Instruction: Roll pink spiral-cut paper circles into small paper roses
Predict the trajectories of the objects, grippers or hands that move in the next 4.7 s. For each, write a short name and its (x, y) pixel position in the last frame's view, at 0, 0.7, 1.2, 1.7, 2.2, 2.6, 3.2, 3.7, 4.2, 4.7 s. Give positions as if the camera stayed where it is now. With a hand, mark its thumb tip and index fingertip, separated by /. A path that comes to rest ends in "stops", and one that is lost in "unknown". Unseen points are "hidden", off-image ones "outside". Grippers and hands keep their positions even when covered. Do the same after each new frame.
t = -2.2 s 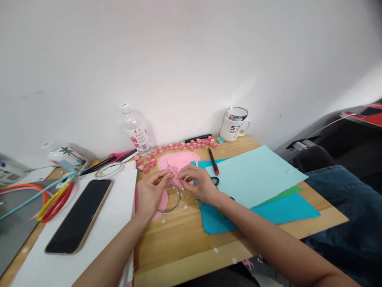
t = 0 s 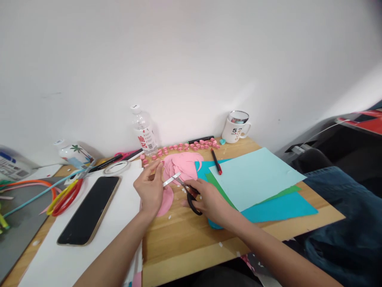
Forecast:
small pink paper rose: hidden hidden (181, 176) (182, 172) (189, 178) (191, 179) (191, 179) (196, 186) (196, 185) (190, 180)
black-handled scissors: (190, 192) (199, 184) (218, 195) stops
thin roll of tape: (171, 179) (174, 184) (176, 201) stops
left hand: (162, 165)/(160, 161) (166, 168)/(166, 163) (181, 177)/(183, 176) (183, 176)/(180, 165) (188, 181)/(190, 178) (190, 183)/(192, 179) (190, 182)/(191, 179) (194, 188)/(197, 184) (195, 188)/(198, 183) (189, 181)/(192, 179)
right hand: (187, 202)/(183, 189) (200, 187)/(198, 182) (220, 189)/(214, 191) (203, 190)/(204, 194) (198, 177)/(196, 181) (198, 179)/(196, 183) (199, 180)/(197, 184) (202, 190)/(204, 188) (202, 194)/(198, 189) (196, 181)/(194, 177)

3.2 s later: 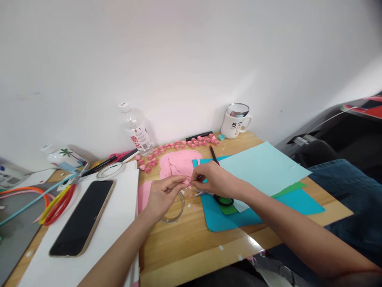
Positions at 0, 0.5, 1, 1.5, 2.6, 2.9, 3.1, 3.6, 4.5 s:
small pink paper rose: (187, 182) (192, 190) (192, 189) (186, 183) stops
left hand: (186, 184)/(187, 181) (190, 192)/(194, 187) (191, 192)/(195, 187) (185, 185)/(188, 182) (185, 184)/(189, 183) stops
right hand: (195, 182)/(194, 186) (199, 194)/(201, 191) (199, 198)/(195, 191) (192, 184)/(191, 179) (193, 182)/(190, 185) (194, 183)/(190, 186) stops

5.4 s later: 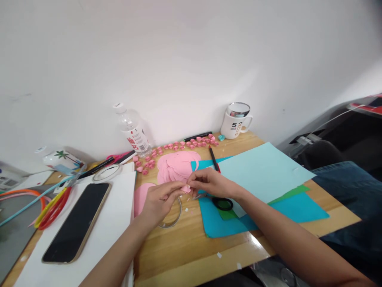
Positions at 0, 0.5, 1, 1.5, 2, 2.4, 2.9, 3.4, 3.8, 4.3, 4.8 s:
small pink paper rose: (186, 188) (175, 177) (184, 182) (185, 184) (185, 188) (186, 187) (185, 188) (182, 187) (184, 188) (185, 191) (186, 186)
left hand: (182, 191)/(186, 189) (173, 180)/(171, 173) (181, 185)/(180, 180) (182, 187)/(182, 182) (185, 190)/(184, 181) (184, 188)/(182, 178) (184, 189)/(182, 179) (184, 188)/(183, 177) (184, 188)/(183, 179) (188, 192)/(186, 180) (185, 188)/(185, 178)
right hand: (190, 184)/(189, 189) (192, 187)/(193, 182) (192, 182)/(190, 183) (191, 183)/(190, 184) (190, 186)/(184, 188) (185, 193)/(179, 187) (185, 194)/(178, 190) (185, 196)/(175, 181) (184, 194)/(177, 183) (183, 197)/(182, 191) (184, 194)/(181, 183)

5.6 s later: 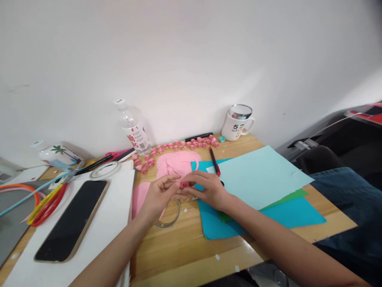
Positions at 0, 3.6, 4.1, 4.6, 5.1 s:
pink spiral-cut paper circle: hidden (180, 168) (177, 172) (182, 182) (183, 182)
left hand: (182, 183)/(182, 178) (182, 190)/(183, 174) (168, 176)/(170, 167) (178, 188)/(185, 181) (175, 182)/(175, 180)

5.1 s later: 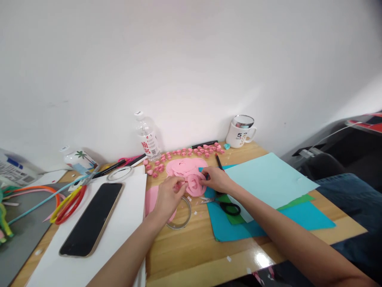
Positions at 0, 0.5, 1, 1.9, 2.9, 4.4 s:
pink spiral-cut paper circle: (194, 184) (196, 187) (192, 178) (191, 180) (195, 197) (193, 201)
left hand: (187, 183)/(187, 182) (192, 185)/(185, 171) (187, 180)/(186, 181) (192, 184)/(188, 173) (192, 182)/(192, 179) (194, 183)/(190, 187)
right hand: (201, 182)/(205, 181) (196, 178)/(196, 176) (200, 175)/(195, 164) (199, 183)/(196, 170) (197, 180)/(198, 187) (195, 186)/(192, 187)

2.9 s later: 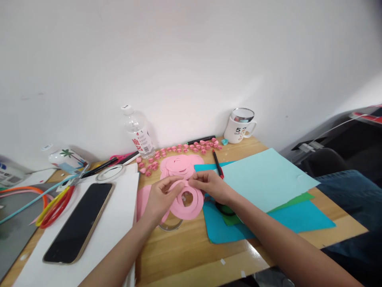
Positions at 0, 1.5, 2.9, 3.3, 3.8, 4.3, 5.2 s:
left hand: (184, 184)/(184, 180) (187, 185)/(182, 189) (185, 185)/(182, 188) (185, 185)/(182, 188) (185, 184)/(182, 188) (185, 184)/(182, 189) (187, 186)/(185, 190)
right hand: (189, 182)/(191, 189) (187, 188)/(184, 189) (188, 187)/(184, 188) (188, 188)/(184, 188) (189, 188)/(185, 178) (190, 186)/(186, 177) (190, 187)/(188, 177)

